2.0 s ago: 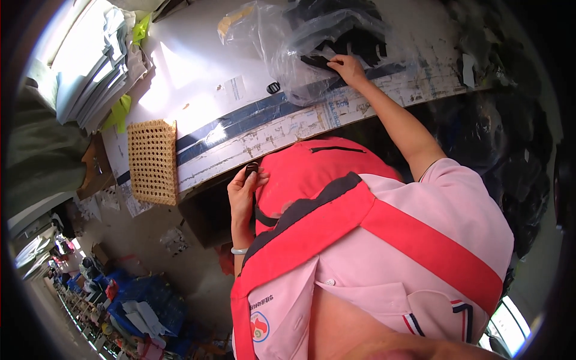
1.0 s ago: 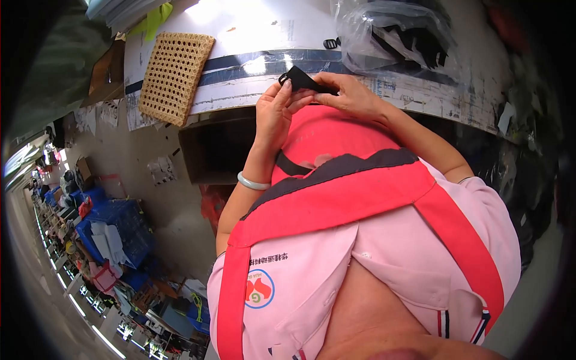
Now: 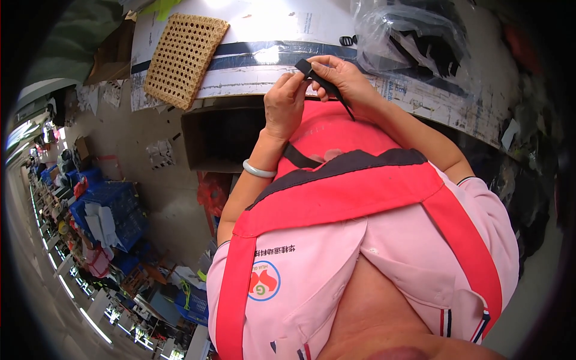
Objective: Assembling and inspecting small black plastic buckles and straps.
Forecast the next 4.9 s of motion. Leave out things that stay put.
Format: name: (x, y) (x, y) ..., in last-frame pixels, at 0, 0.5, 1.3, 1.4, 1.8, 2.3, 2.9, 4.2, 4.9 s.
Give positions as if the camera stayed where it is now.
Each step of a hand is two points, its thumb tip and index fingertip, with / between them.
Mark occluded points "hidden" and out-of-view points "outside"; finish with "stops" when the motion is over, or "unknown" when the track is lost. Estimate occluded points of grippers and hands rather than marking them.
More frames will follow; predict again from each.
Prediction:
black plastic buckle: (304, 74) (299, 71) (309, 86) (311, 88) (310, 95) hidden hidden hidden hidden
short black webbing strap: (326, 85) (312, 77) (312, 97) (313, 96) (311, 97) hidden hidden hidden hidden
black plastic buckle: (347, 41) (347, 41) (347, 41) (347, 41) (347, 41) (347, 41) (360, 44) (361, 67) (362, 65)
short black webbing strap: hidden hidden hidden hidden hidden hidden hidden (416, 34) (383, 84)
left hand: (305, 81)/(305, 74) (298, 76)/(303, 72) (303, 91)/(304, 80) (304, 93)/(305, 83) (299, 103)/(299, 96) (283, 96)/(277, 80) (360, 50)/(357, 41) (357, 62)/(361, 69) (352, 60)/(363, 57)
right hand: (318, 65)/(313, 70) (321, 72)/(320, 74) (317, 76)/(316, 83) (317, 75)/(317, 82) (306, 76)/(309, 83) (336, 86)/(333, 69) (385, 73)/(380, 67) (419, 37)/(421, 36) (378, 64)/(374, 70)

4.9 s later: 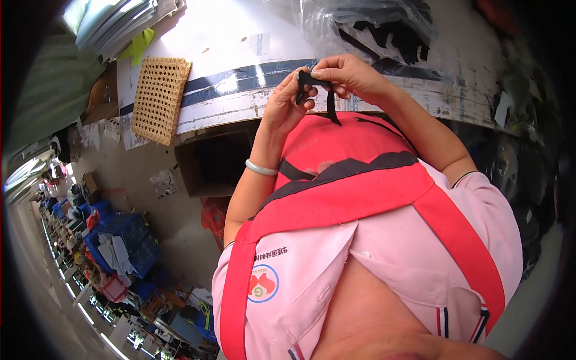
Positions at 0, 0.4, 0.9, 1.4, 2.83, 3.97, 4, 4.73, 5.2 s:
black plastic buckle: (302, 78) (296, 83) (297, 83) (300, 76) (237, 153) hidden hidden hidden hidden
short black webbing strap: (328, 92) (323, 99) (304, 82) (312, 83) (242, 150) hidden hidden hidden hidden
black plastic buckle: (301, 95) (295, 100) (295, 97) (300, 94) hidden (304, 115) (306, 115) (299, 101) (275, 113)
short black webbing strap: hidden hidden hidden hidden hidden (322, 117) (324, 117) (320, 113) (294, 126)
left hand: (292, 76)/(305, 68) (289, 80)/(297, 75) (287, 80)/(297, 79) (297, 79)/(299, 73) (235, 154)/(231, 146) (311, 118)/(308, 117) (312, 115)/(308, 114) (303, 109)/(300, 103) (280, 122)/(277, 118)
right hand: (316, 73)/(317, 79) (305, 73)/(304, 80) (306, 77)/(301, 76) (310, 75)/(314, 78) (332, 69)/(331, 65) (311, 110)/(309, 109) (312, 109)/(309, 109) (311, 95)/(312, 101) (283, 107)/(287, 112)

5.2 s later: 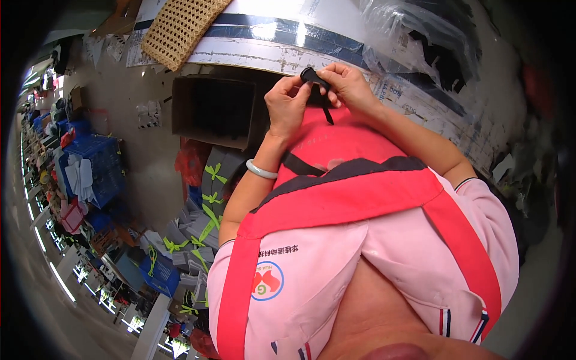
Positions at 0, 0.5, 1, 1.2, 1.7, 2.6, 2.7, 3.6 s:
black plastic buckle: (308, 74) (285, 98) (271, 99) (267, 99) (270, 101) (257, 122) (217, 127) hidden
short black webbing strap: (323, 94) (285, 114) (282, 105) (276, 102) (278, 109) (254, 108) (215, 118) hidden
left hand: (310, 84)/(307, 80) (279, 104)/(279, 94) (267, 103)/(274, 101) (265, 103)/(273, 100) (269, 109)/(269, 100) (249, 127)/(250, 122) (218, 131)/(214, 124) (257, 148)/(258, 141)
right hand: (321, 71)/(321, 78) (286, 86)/(284, 88) (276, 91)/(272, 89) (278, 101)/(275, 99) (277, 101)/(281, 106) (292, 84)/(293, 86) (333, 72)/(334, 72) (412, 86)/(415, 84)

